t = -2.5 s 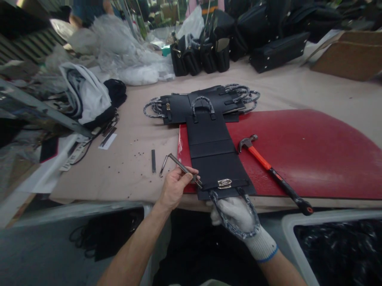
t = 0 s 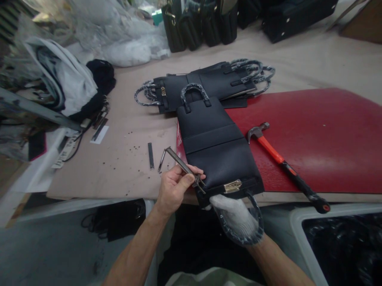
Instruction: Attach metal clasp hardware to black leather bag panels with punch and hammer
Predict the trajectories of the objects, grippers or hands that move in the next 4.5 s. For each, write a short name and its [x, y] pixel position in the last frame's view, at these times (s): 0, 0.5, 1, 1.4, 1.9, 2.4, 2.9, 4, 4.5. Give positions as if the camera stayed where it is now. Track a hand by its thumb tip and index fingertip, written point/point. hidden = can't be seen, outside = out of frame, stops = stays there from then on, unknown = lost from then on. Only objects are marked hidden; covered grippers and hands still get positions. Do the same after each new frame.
metal pronged punch: [184, 167] [185, 169] [185, 168] [186, 160] [192, 154] [189, 152] [188, 152] [195, 160] [199, 167]
black leather bag panel with handles: [216, 146] [215, 146] [215, 146] [217, 141] [221, 135] [220, 132] [220, 132] [219, 139] [219, 139]
left hand: [195, 173]/[198, 171] [197, 176]/[199, 173] [195, 175]/[197, 172] [197, 166]/[198, 164] [201, 158]/[203, 156] [199, 157]/[201, 156] [198, 158]/[202, 156] [204, 168]/[206, 165] [205, 172]/[208, 170]
right hand: [211, 194]/[207, 177] [212, 192]/[207, 176] [210, 191]/[206, 178] [208, 186]/[204, 179] [211, 177]/[208, 180] [212, 180]/[208, 176] [212, 182]/[209, 183] [228, 255]/[216, 244] [229, 187]/[226, 178]

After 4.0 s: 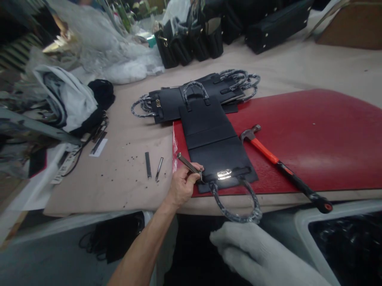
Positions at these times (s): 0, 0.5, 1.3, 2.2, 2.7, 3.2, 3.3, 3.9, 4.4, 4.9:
metal pronged punch: [190, 166] [194, 172] [200, 174] [204, 171] [205, 170] [206, 173] [208, 174] [204, 174] [207, 181] [204, 168]
claw hammer with orange and black handle: [279, 164] [279, 164] [279, 164] [299, 184] outside [306, 196] [297, 196] [291, 171] stops
left hand: [199, 173]/[201, 170] [201, 177]/[203, 175] [203, 180]/[207, 176] [205, 180]/[209, 177] [205, 181]/[210, 179] [206, 181]/[211, 179] [206, 181]/[211, 179] [206, 181]/[210, 177] [205, 184]/[209, 180] [214, 173]/[214, 169]
right hand: [228, 265]/[214, 253] [226, 192]/[223, 183] [284, 171]/[287, 165] [301, 190]/[306, 205] [345, 215]/[319, 200] unknown

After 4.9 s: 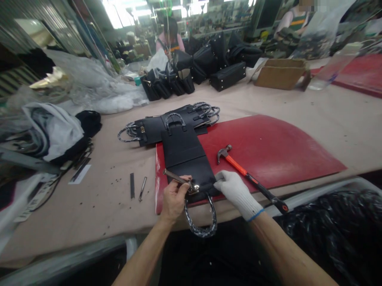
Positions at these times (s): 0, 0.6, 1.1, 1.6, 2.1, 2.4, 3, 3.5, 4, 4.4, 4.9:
metal pronged punch: [180, 180] [184, 174] [181, 171] [179, 167] [179, 168] [180, 168] [181, 168] [182, 169] [182, 166] [185, 165] [186, 166]
left hand: [188, 182]/[188, 180] [194, 176]/[194, 176] [190, 174]/[191, 174] [187, 171]/[189, 170] [188, 171]/[190, 171] [189, 171]/[191, 171] [189, 172]/[191, 172] [191, 172]/[193, 172] [190, 169]/[192, 170] [192, 170]/[194, 168] [193, 170]/[195, 168]
right hand: [216, 186]/[216, 183] [206, 194]/[202, 187] [201, 194]/[200, 191] [199, 186]/[200, 187] [197, 184]/[199, 185] [197, 184]/[198, 186] [197, 185]/[197, 185] [197, 186]/[198, 186] [200, 190]/[202, 192] [201, 186]/[203, 190] [201, 186]/[203, 190]

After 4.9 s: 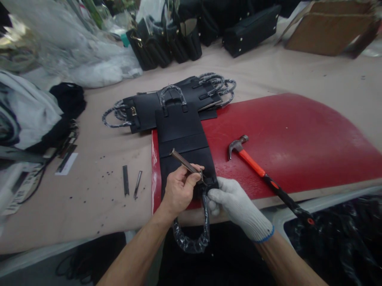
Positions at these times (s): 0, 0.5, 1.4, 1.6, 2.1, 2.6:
metal pronged punch: [189, 166] [187, 164] [200, 172] [202, 174] [204, 176] [208, 175]
left hand: [199, 173]/[201, 170] [198, 173]/[201, 170] [205, 180]/[209, 178] [206, 181]/[210, 178] [208, 183]/[212, 180] [209, 184]/[214, 181]
right hand: [208, 194]/[210, 198] [209, 195]/[210, 197] [214, 201]/[216, 205] [229, 204]/[228, 206] [269, 185]/[273, 172] [269, 176]/[262, 171]

